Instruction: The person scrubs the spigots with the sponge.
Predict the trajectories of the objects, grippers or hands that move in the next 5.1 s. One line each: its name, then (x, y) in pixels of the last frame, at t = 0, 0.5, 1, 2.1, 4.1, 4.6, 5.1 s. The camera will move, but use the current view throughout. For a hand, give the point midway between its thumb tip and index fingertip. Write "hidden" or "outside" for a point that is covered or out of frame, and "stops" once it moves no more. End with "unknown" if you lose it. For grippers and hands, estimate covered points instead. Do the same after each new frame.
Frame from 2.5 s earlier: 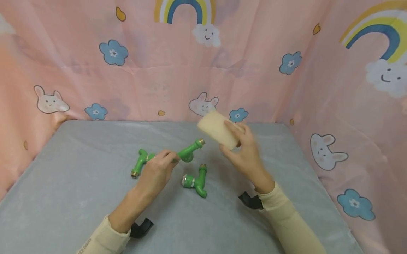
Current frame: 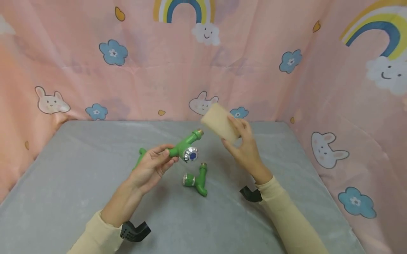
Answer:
pale yellow sponge: (221, 123) (228, 118) (214, 133) (207, 137) (213, 130) (206, 136) (200, 142)
green spigot: (184, 146) (184, 146) (178, 150) (177, 150) (177, 145) (171, 138) (173, 146)
right hand: (228, 130) (238, 124) (220, 138) (218, 141) (222, 137) unknown

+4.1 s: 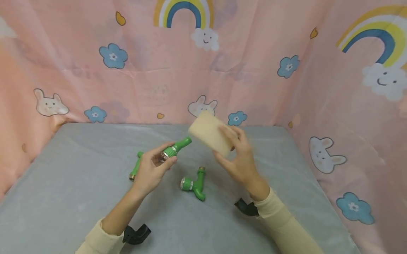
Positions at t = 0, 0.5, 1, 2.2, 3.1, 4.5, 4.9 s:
pale yellow sponge: (211, 134) (205, 140) (198, 145) (203, 143) (202, 145) (216, 131) (198, 144)
green spigot: (176, 148) (170, 141) (171, 149) (188, 159) (170, 140) (181, 151) (176, 156)
left hand: (182, 150) (182, 152) (179, 151) (185, 160) (167, 140) (178, 146) (181, 149)

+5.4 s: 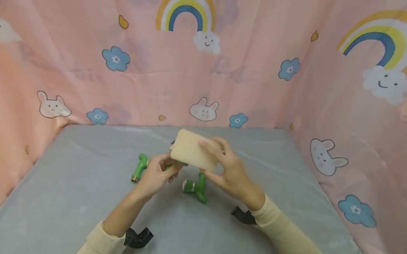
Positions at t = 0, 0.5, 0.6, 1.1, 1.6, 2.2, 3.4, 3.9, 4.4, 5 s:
pale yellow sponge: (195, 150) (201, 145) (206, 144) (212, 140) (215, 134) (198, 154) (194, 150) (207, 141) (193, 151) (210, 141)
green spigot: (173, 164) (182, 158) (186, 159) (181, 152) (181, 152) (173, 147) (170, 144) (178, 148) (168, 161) (175, 154)
left hand: (190, 159) (189, 160) (189, 161) (185, 155) (186, 155) (175, 152) (177, 152) (184, 158) stops
right hand: (212, 150) (213, 149) (215, 148) (220, 145) (223, 143) (214, 155) (209, 153) (216, 149) (208, 155) (217, 149)

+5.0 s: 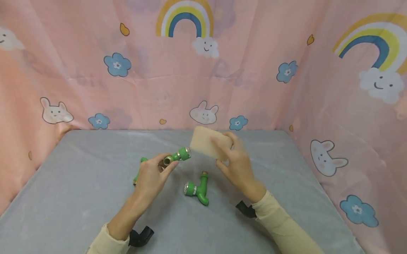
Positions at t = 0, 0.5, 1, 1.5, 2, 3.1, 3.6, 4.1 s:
pale yellow sponge: (211, 143) (198, 156) (215, 141) (214, 144) (216, 148) stops
green spigot: (176, 157) (169, 161) (168, 167) (170, 173) (169, 182) stops
left hand: (183, 159) (182, 160) (167, 155) (168, 162) (172, 169) (170, 166) (162, 156) (151, 168)
right hand: (218, 151) (213, 155) (226, 144) (224, 148) (227, 149) stops

